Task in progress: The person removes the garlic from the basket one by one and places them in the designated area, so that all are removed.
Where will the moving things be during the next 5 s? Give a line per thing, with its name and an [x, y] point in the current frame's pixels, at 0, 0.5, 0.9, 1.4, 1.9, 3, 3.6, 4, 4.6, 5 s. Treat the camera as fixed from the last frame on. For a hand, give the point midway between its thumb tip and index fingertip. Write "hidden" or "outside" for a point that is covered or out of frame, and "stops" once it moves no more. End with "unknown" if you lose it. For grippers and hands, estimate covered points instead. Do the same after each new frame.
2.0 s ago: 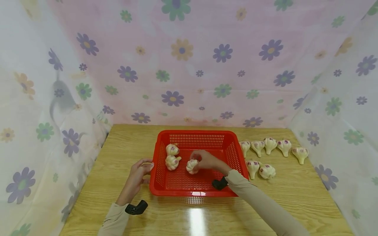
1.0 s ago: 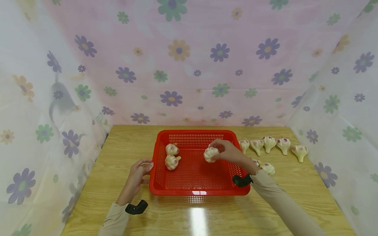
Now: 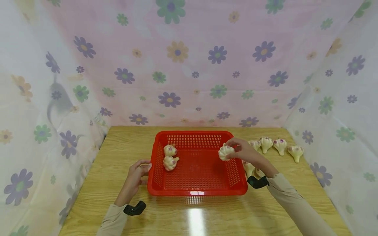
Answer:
white garlic bulb: [226, 153] [234, 154] [245, 152] [258, 155] [266, 156] [280, 169] [277, 168] stops
right hand: [231, 151] [240, 152] [251, 150] [263, 152] [273, 153] [286, 167] [284, 166] [286, 166] [265, 150] [243, 147]

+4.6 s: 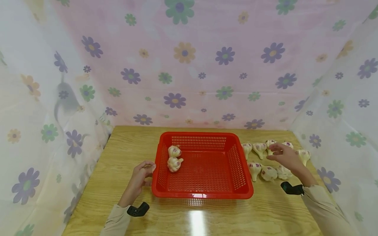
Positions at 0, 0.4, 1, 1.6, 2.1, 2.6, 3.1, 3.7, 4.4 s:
white garlic bulb: [174, 164] [174, 164] [174, 164] [174, 164] [174, 164] [174, 164] [174, 164] [173, 172] [184, 166]
right hand: [272, 153] [249, 149] [225, 150] [212, 154] [200, 156] [187, 160] [177, 162] [175, 173] [186, 168]

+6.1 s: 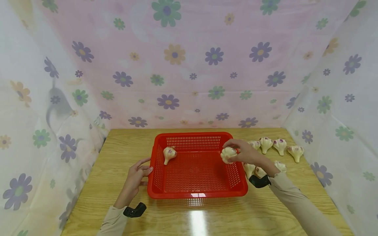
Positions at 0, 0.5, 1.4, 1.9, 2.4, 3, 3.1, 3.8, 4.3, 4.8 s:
white garlic bulb: [229, 155] [242, 155] [257, 156] [267, 158] [276, 159] [288, 161] [289, 162] [294, 166] [298, 168] [295, 173]
right hand: [230, 155] [243, 154] [259, 156] [269, 157] [279, 158] [291, 161] [292, 161] [297, 164] [301, 166] [299, 171]

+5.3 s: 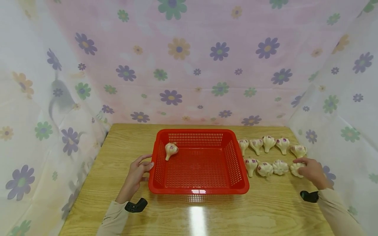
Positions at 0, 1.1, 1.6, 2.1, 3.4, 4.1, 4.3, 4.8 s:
right hand: [304, 168] [306, 163] [290, 152] [273, 144] [239, 140] [220, 144] [213, 145] [197, 147]

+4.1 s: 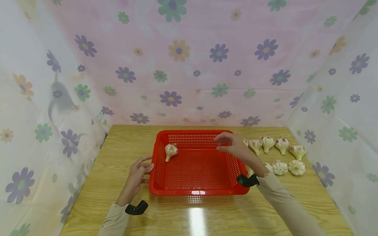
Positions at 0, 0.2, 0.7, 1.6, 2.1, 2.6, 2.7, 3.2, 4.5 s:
purple-streaked garlic bulb: [171, 151] [171, 151] [171, 151] [171, 151] [169, 154] [184, 147] [188, 146] [206, 146] [253, 162]
right hand: [221, 145] [213, 146] [197, 148] [177, 147] [174, 152] [188, 147] [192, 145] [209, 144] [257, 159]

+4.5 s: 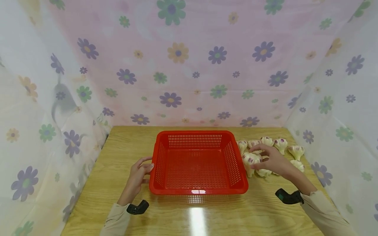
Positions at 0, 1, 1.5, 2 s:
purple-streaked garlic bulb: [250, 161] [255, 181] [254, 186] hidden
right hand: [255, 159] [259, 181] [258, 185] unknown

